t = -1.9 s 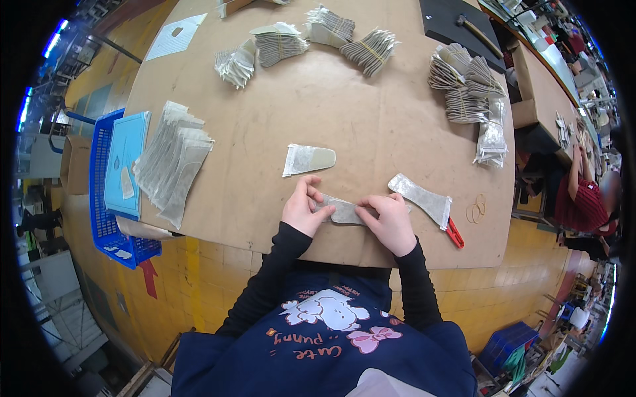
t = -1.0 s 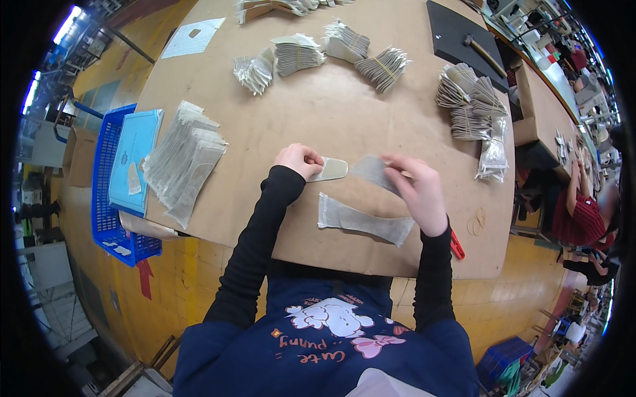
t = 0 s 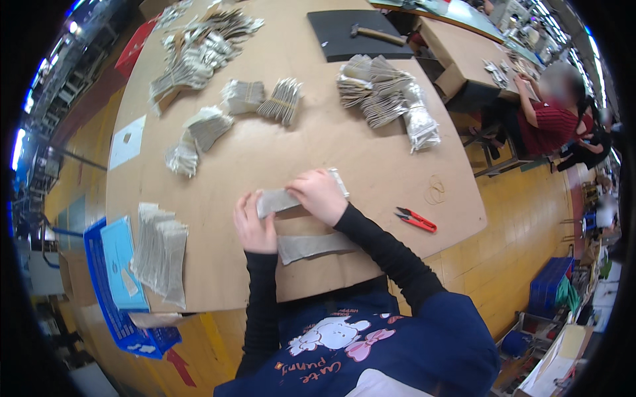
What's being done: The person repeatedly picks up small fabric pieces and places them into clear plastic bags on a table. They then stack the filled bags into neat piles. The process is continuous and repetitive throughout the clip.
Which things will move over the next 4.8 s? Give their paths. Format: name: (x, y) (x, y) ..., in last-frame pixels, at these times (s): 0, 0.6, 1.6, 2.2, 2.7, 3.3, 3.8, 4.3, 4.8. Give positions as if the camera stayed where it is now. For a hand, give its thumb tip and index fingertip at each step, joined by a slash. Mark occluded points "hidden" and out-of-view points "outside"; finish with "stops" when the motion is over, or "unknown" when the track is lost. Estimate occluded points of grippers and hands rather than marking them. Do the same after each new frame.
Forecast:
long grey fabric piece: (316, 245) (328, 218) (295, 243) (302, 238) (291, 241) (195, 258) hidden hidden hidden
long grey fabric piece: (296, 197) (316, 209) hidden hidden hidden hidden hidden hidden hidden
left hand: (272, 217)/(261, 196) (313, 229)/(315, 222) (297, 258)/(280, 245) (298, 242)/(295, 233) (280, 249)/(277, 241) (190, 272)/(184, 269) (191, 265)/(168, 254) (192, 260)/(146, 224) (183, 252)/(144, 225)
right hand: (293, 193)/(293, 190) (340, 222)/(335, 206) (302, 248)/(293, 236) (433, 193)/(436, 191) (429, 180)/(429, 178) (429, 181)/(429, 173) (417, 177)/(411, 159) (425, 185)/(423, 168) (440, 186)/(434, 188)

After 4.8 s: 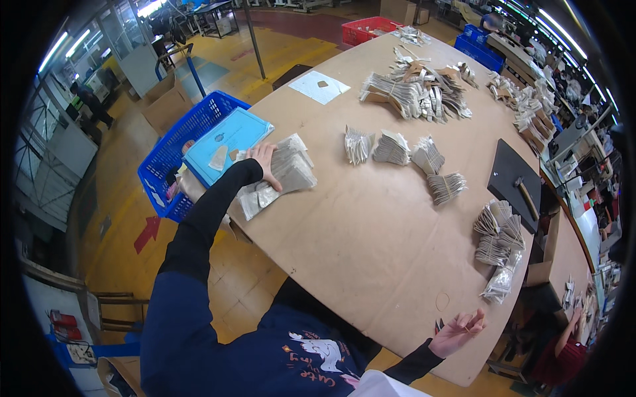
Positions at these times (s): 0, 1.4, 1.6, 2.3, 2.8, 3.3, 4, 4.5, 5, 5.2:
stack of long grey fabric pieces: (275, 173) (282, 186) (288, 188) (383, 249) (393, 253) (385, 235) (400, 260) (397, 241) (390, 243) (385, 243)
left hand: (278, 192)/(273, 145) (285, 205)/(283, 157) (291, 208)/(288, 162) (373, 278)/(398, 228) (359, 268)/(389, 218) (380, 246)/(385, 201) (376, 279)/(405, 234) (358, 250)/(397, 209) (358, 260)/(389, 220) (361, 257)/(388, 226)
right hand: (480, 327)/(475, 326) (458, 311)/(462, 298) (441, 303)/(459, 288) (393, 298)/(404, 283) (377, 295)/(382, 287) (401, 292)/(416, 283) (401, 284)/(433, 290) (392, 265)/(427, 264) (389, 248)/(419, 246) (415, 261)/(433, 258)

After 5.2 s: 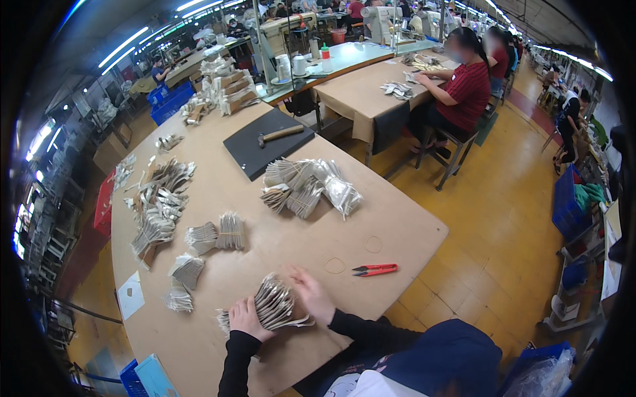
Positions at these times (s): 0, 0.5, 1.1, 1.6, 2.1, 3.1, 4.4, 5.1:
stack of long grey fabric pieces: (262, 310) (270, 318) (323, 330) (280, 314) (332, 345) (269, 333) (252, 330) (158, 312)
yellow rubber band: hidden (312, 293) (304, 365) (286, 314) (278, 320) (268, 328) (255, 331) hidden
left hand: (277, 328)/(252, 298) (272, 346)/(283, 319) (316, 338)/(324, 328) (253, 329)/(281, 293) (344, 350)/(343, 346) (289, 337)/(249, 320) (273, 343)/(235, 331) (173, 312)/(146, 306)
right hand: (288, 285)/(294, 262) (306, 311)/(295, 273) (349, 392)/(312, 396) (334, 254)/(316, 252) (340, 320)/(301, 312) (319, 328)/(301, 318) (269, 300)/(258, 286) (255, 302)/(245, 293)

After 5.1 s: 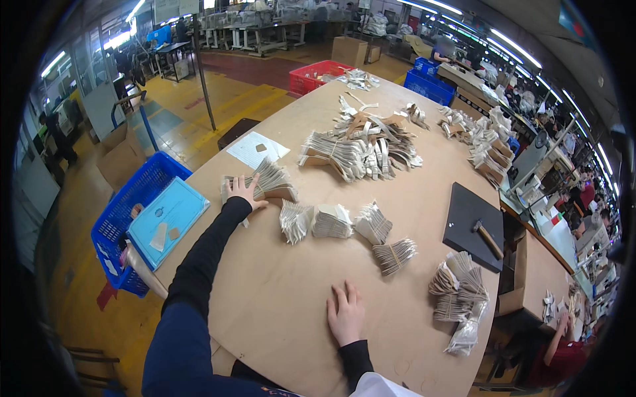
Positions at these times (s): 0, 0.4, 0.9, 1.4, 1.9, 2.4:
bundle of grey and brown fabric pieces: (331, 154) (331, 154) (331, 155) (317, 140) (271, 164) (261, 169)
left hand: (267, 204)/(257, 171) (285, 186)/(281, 152) (325, 165)/(336, 140) (326, 143)/(336, 116) (271, 182)/(260, 145) (239, 338)/(248, 318)

